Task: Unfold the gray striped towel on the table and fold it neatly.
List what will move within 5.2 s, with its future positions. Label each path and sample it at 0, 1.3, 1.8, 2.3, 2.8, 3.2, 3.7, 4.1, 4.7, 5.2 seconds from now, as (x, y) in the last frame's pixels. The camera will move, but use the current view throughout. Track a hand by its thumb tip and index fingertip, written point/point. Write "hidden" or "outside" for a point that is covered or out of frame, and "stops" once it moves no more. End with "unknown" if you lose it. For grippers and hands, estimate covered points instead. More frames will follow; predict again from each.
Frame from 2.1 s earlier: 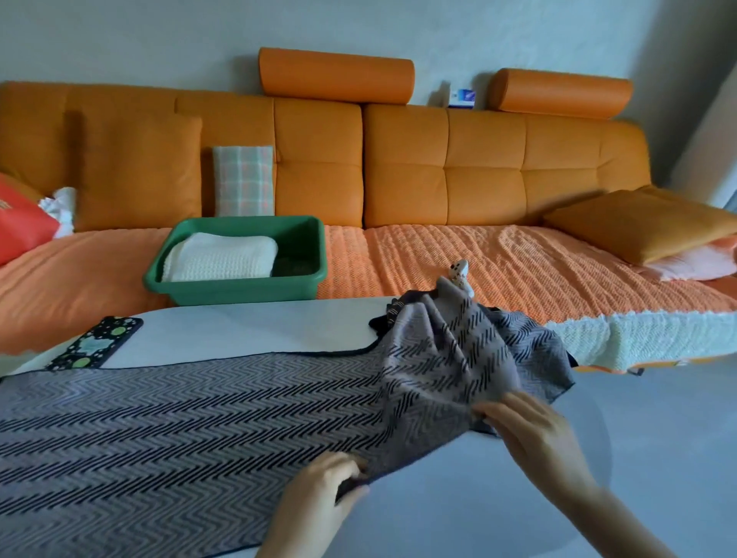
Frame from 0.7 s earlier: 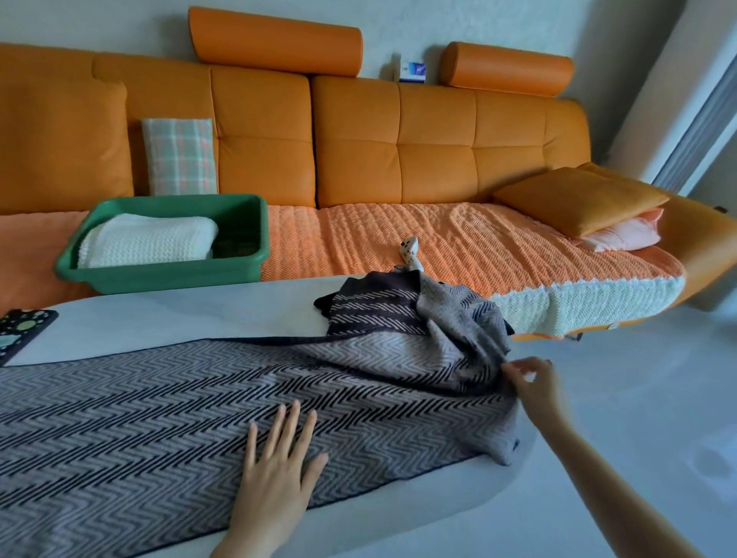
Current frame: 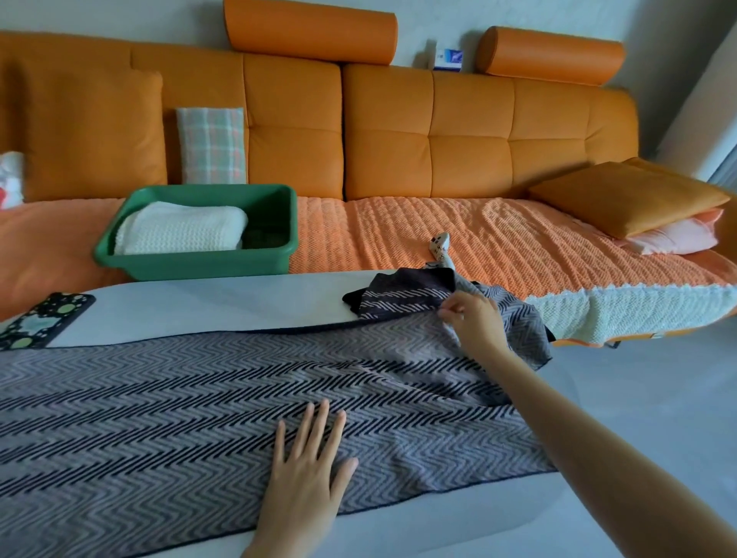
gray and navy striped towel: (265, 405) (289, 397) (259, 416) (239, 417) (205, 430) (142, 428) (169, 427) (173, 431) (158, 432) (154, 440)
left hand: (352, 453)/(337, 412) (352, 456)/(340, 414) (341, 379)/(310, 347) (332, 359)/(335, 361) (322, 404)/(325, 449) (239, 416)/(229, 417) (205, 460)/(193, 458) (206, 461)/(194, 481) (187, 452)/(188, 481) outside
right hand: (440, 306)/(441, 308) (444, 297)/(439, 297) (384, 428)/(375, 417) (375, 423)/(372, 428) (324, 465)/(323, 472) (254, 469)/(257, 476) (275, 356)/(281, 344) (277, 352)/(276, 350) (255, 322)/(257, 321) (159, 361)/(168, 346)

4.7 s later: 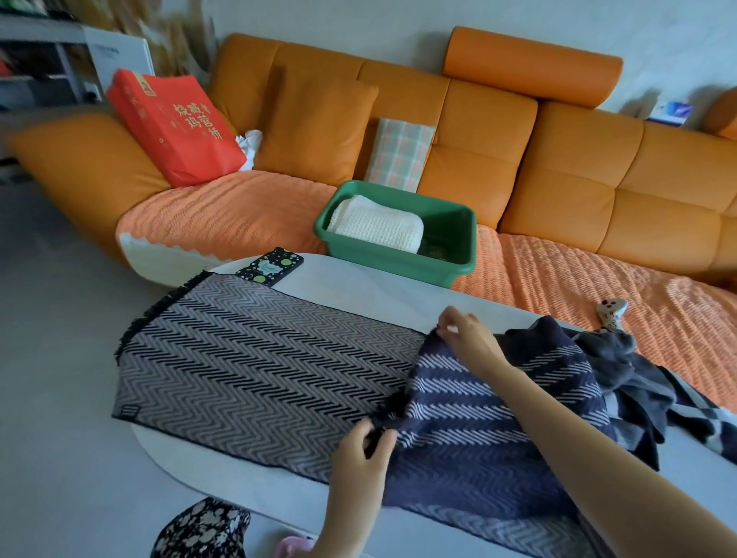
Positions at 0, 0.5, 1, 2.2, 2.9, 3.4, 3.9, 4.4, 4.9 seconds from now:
gray and navy striped towel: (357, 391) (349, 396) (341, 398) (252, 371) (253, 366) (285, 362) (333, 381) (340, 386) (348, 396)
left hand: (394, 422)/(389, 446) (252, 386)/(251, 386) (252, 444)/(220, 425) (90, 379)/(89, 379) (77, 381)/(61, 372) (133, 363)/(135, 344) (265, 419)/(272, 401) (258, 402)/(259, 409) (225, 441)/(225, 442)
right hand: (440, 328)/(444, 328) (355, 331)/(363, 321) (292, 335)/(323, 330) (222, 269)/(229, 269) (221, 266)/(230, 265) (256, 296)/(263, 289) (381, 428)/(386, 419) (414, 425)/(411, 424) (389, 486)/(386, 482)

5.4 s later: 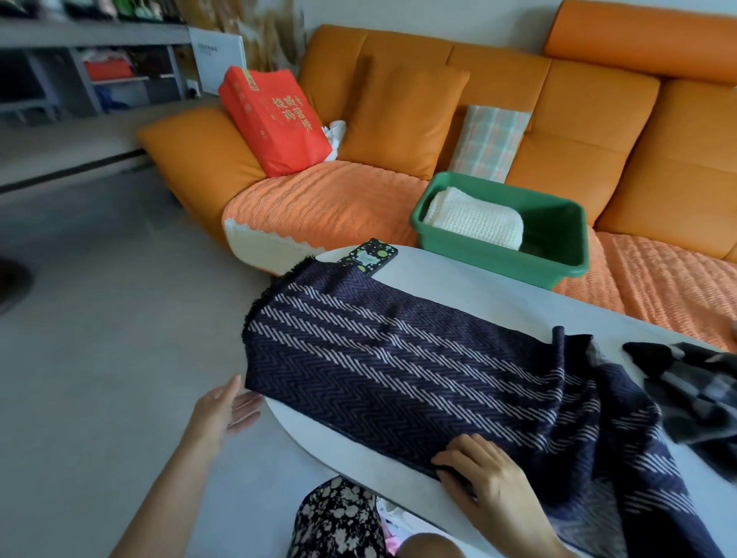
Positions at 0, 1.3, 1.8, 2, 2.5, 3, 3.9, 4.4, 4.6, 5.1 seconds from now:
gray and navy striped towel: (455, 391) (452, 356) (413, 372) (409, 369) (394, 368) (376, 366) (405, 373) (417, 384) (438, 377) (460, 389)
left hand: (243, 377)/(250, 382) (245, 332)/(238, 328) (258, 298)/(260, 299) (251, 294)/(254, 297) (310, 305)/(300, 288) (315, 310)/(302, 283) (316, 309)/(299, 282) (316, 312)/(299, 285) (392, 327)/(376, 299) (463, 407)/(445, 378)
right hand: (441, 464)/(435, 463) (400, 379)/(398, 380) (394, 292)/(401, 281) (398, 288)/(399, 290) (341, 260)/(354, 260) (332, 258)/(342, 261) (347, 317)/(345, 289) (425, 359)/(421, 325) (490, 351)/(497, 324) (620, 433)/(659, 418)

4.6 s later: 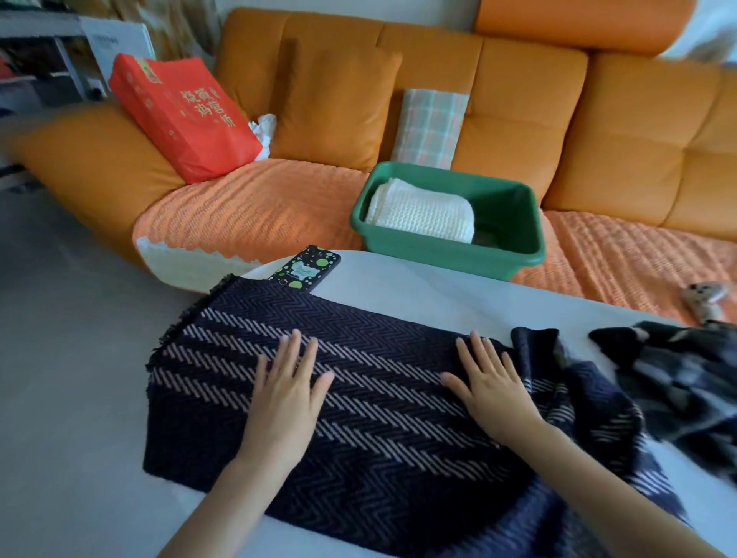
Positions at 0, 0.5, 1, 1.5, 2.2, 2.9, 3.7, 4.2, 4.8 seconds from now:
gray and navy striped towel: (397, 414) (426, 421) (432, 427) (443, 437) (477, 457) (476, 464) (425, 441) (427, 440) (413, 435)
left hand: (332, 365)/(313, 326) (431, 445)/(407, 407) (434, 441)/(413, 401) (445, 453)/(423, 392) (442, 450)/(415, 392) (447, 461)/(417, 393) (536, 447)/(508, 386) (537, 448)/(512, 388) (536, 445)/(508, 382)
right hand: (455, 376)/(460, 333) (610, 452)/(646, 423) outside (606, 520)/(617, 497) outside outside outside (708, 408)/(707, 378) (519, 354)/(522, 352)

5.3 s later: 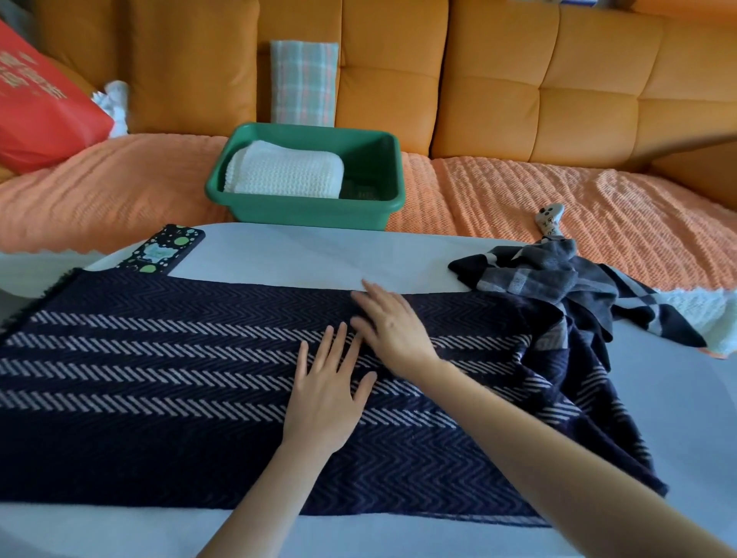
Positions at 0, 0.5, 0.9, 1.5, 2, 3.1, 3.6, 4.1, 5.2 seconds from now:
gray and navy striped towel: (276, 397) (286, 394) (367, 408) (392, 407) (407, 407) (406, 405) (409, 404) (422, 397) (426, 403)
left hand: (374, 370)/(355, 328) (377, 375)/(356, 325) (391, 378)/(362, 327) (526, 425)/(497, 397) (527, 427)/(500, 392) (522, 429)/(503, 388) (523, 429)/(503, 388) (523, 428)/(504, 386) (529, 433)/(503, 391)
right hand: (353, 315)/(357, 288) (464, 351)/(466, 307) (577, 405)/(583, 371) (574, 409)/(579, 389) (690, 384)/(676, 385) (621, 412)/(597, 400) (620, 411)/(617, 415) (702, 402)/(702, 410) (734, 530)/outside

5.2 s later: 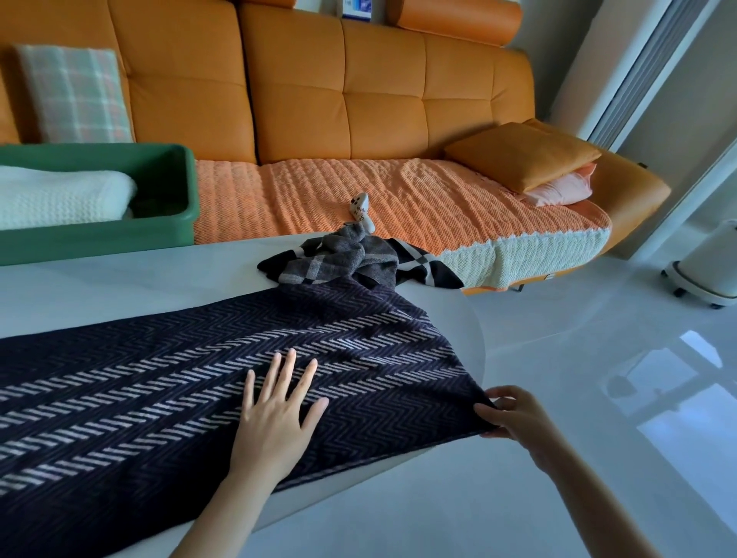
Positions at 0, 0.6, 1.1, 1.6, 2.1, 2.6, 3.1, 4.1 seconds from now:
gray and navy striped towel: (230, 403) (239, 394) (240, 387) (240, 388) (239, 389) (237, 392) (232, 400) (231, 401)
left hand: (323, 396)/(308, 367) (325, 379)/(311, 357) (328, 379)/(314, 352) (327, 379)/(313, 351) (328, 380)/(313, 350) (327, 379)/(313, 349) (327, 379)/(307, 350) (325, 379)/(305, 350)
right hand: (475, 413)/(483, 403) (382, 295)/(396, 291) (414, 263)/(415, 278) (412, 283)/(419, 278) (409, 286)/(411, 276) (398, 285)/(393, 273) (367, 373)/(363, 367) (396, 303)/(393, 311)

